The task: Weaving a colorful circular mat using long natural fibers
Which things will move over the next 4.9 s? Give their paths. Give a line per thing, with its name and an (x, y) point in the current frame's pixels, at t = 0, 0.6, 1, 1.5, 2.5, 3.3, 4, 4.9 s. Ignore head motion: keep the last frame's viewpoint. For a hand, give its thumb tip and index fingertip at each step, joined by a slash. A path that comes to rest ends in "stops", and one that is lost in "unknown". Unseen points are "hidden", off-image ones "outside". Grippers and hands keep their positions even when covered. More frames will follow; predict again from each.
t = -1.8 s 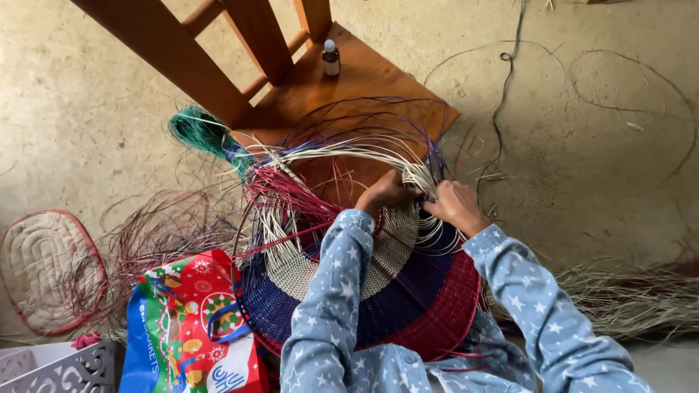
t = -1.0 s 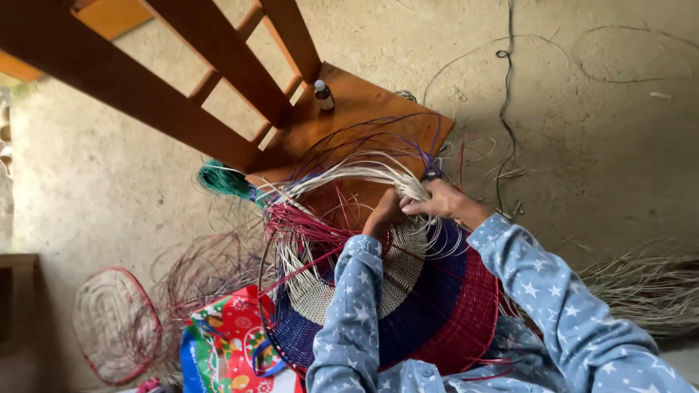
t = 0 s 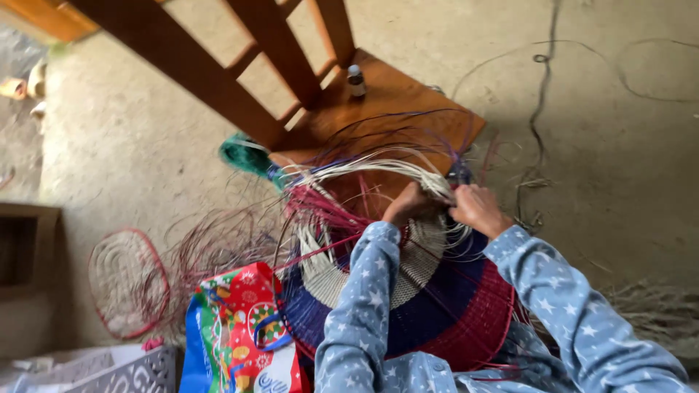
striped circular woven mat: (398, 289) (415, 288) (400, 300) (400, 296) (397, 276) (402, 284) (418, 294) (400, 289)
bunch of cream fibers: (410, 172) (415, 160) (413, 176) (408, 168) (409, 174) (437, 186) (528, 130) (455, 188)
left hand: (449, 205)/(435, 207) (442, 204)/(442, 206) (440, 206)/(435, 210) (442, 212)/(435, 209) (441, 198)/(422, 194) (471, 164)/(475, 142) (515, 137)/(531, 101) (349, 80)/(352, 70)
right hand: (452, 210)/(466, 207) (447, 190)/(453, 189) (456, 196)/(463, 194) (444, 189)/(451, 185) (443, 201)/(445, 164) (466, 249)/(474, 226) (531, 199)/(544, 176) (558, 291)/(549, 269)

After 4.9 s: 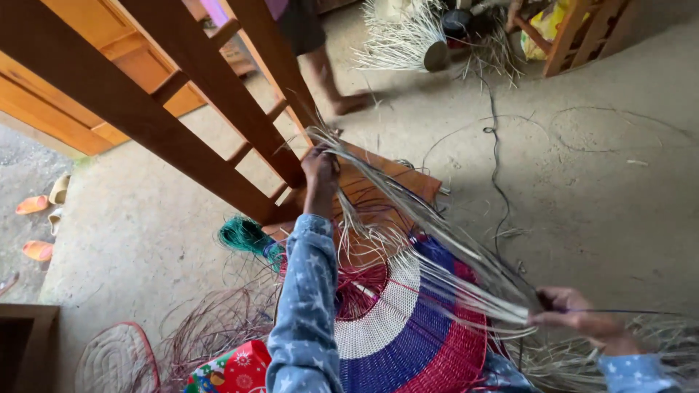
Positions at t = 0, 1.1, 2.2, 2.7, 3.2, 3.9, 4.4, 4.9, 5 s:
bunch of cream fibers: (426, 224) (438, 238) (562, 135) (426, 224) (523, 195) (407, 215) (386, 204) (374, 192) (368, 205)
left hand: (330, 144)/(332, 137) (295, 179)/(306, 180) (385, 75)/(374, 60) (276, 137)/(277, 133) (375, 126)/(368, 118) (288, 126)/(281, 129) (270, 128)/(267, 128) (331, 88)/(316, 83) (332, 98)/(316, 98)
right hand: (536, 313)/(528, 295) (559, 321)/(559, 332) (608, 270)/(597, 234) (583, 316)/(586, 331) (660, 330)/(660, 329) (591, 334)/(589, 347) (581, 345)/(573, 351) (558, 387)/outside (557, 388)/outside

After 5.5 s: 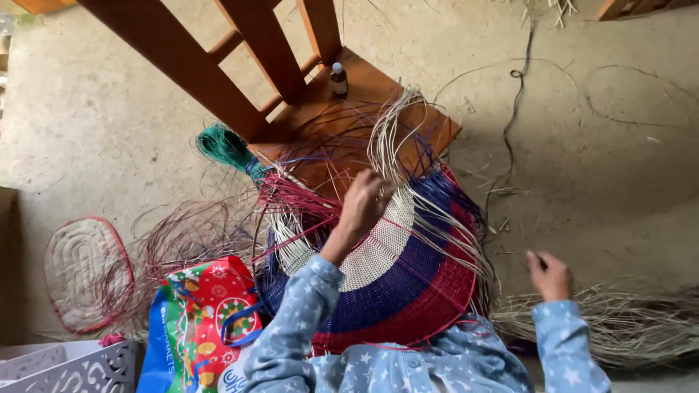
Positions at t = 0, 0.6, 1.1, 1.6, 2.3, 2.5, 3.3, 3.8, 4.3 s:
striped circular woven mat: (369, 267) (358, 276) (359, 283) (357, 291) (351, 292) (349, 293) (353, 293) stops
bunch of purple-blue fibers: (439, 186) (439, 186) (439, 186) (423, 182) (407, 204) (401, 201) (401, 199) (415, 185) (410, 177)
left hand: (395, 187)/(391, 185) (423, 209)/(412, 205) (422, 212)/(415, 207) (421, 217)/(421, 215) (425, 218)/(422, 221) (422, 218)/(420, 219) (425, 221)/(422, 219) (424, 218)/(422, 214) (425, 217)/(418, 222)
right hand: (530, 256)/(533, 255) (464, 284)/(472, 283) (451, 223)/(449, 218) (431, 219)/(436, 216) (421, 243)/(424, 243) (432, 223)/(434, 221) (433, 210)/(437, 214) (423, 211)/(429, 210) (423, 196)/(429, 197)

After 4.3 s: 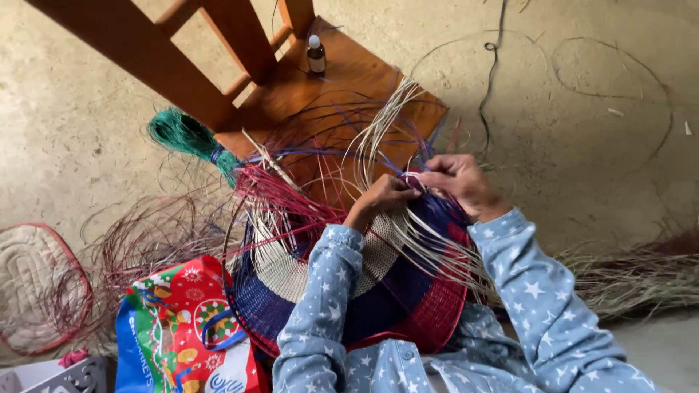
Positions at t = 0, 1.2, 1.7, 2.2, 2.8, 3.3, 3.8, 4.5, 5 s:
bunch of purple-blue fibers: (426, 169) (421, 169) (427, 161) (426, 157) (423, 173) (423, 167) (434, 141) (424, 173) (439, 144)
left hand: (416, 197)/(409, 203) (427, 199)/(415, 199) (419, 200)/(410, 202) (421, 193)/(417, 189) (420, 197)/(404, 203) (419, 196)/(404, 203) (426, 193)/(422, 192) (425, 197)/(409, 198) (425, 194)/(416, 195)
right hand: (421, 179)/(427, 180) (423, 207)/(432, 200) (422, 181)/(427, 196) (420, 183)/(424, 177) (426, 206)/(440, 206) (425, 197)/(438, 202) (417, 154)/(419, 143) (424, 208)/(442, 203) (422, 157)/(424, 151)

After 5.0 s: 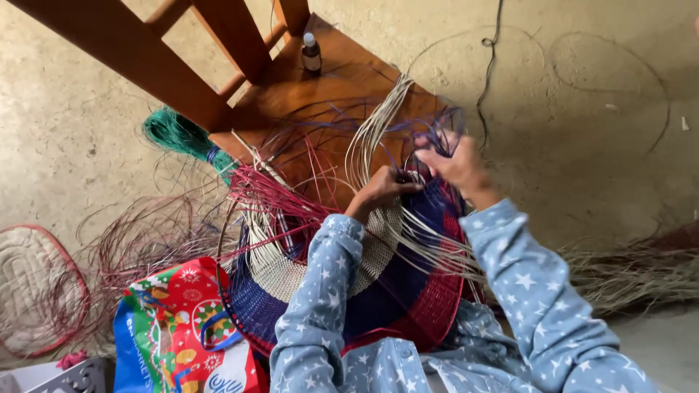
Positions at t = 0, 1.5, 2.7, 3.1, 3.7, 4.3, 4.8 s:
bunch of purple-blue fibers: (435, 142) (417, 167) (424, 167) (428, 165) (422, 169) (408, 169) (405, 171)
left hand: (422, 192)/(413, 193) (422, 196)/(413, 193) (422, 197)/(414, 198) (425, 195)/(415, 199) (423, 195)/(418, 195) (415, 191)/(412, 189) (411, 172)/(410, 174)
right hand: (418, 154)/(420, 149) (423, 208)/(442, 203) (430, 194)/(450, 199) (433, 188)/(449, 198) (425, 202)/(441, 194) (423, 200)/(428, 194) (425, 196)/(424, 188)

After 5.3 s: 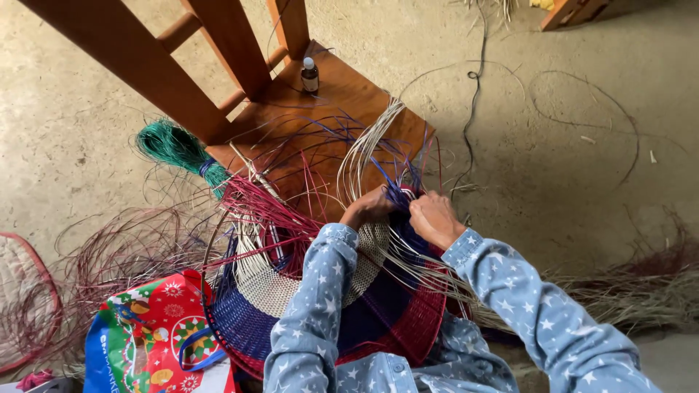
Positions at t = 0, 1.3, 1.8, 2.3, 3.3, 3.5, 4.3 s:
bunch of purple-blue fibers: (400, 188) (450, 174) (421, 174) (423, 177) (420, 188) (428, 177) (432, 163)
left hand: (402, 201)/(405, 203) (418, 199)/(410, 194) (413, 200)/(403, 200) (417, 209)/(413, 205) (418, 212)/(420, 198) (419, 211)/(419, 198) (418, 216)/(417, 196)
right hand: (411, 213)/(419, 217) (451, 184)/(437, 181) (410, 200)/(420, 195) (419, 204)/(434, 222) (407, 214)/(416, 211) (413, 207)/(426, 210) (415, 200)/(422, 197)

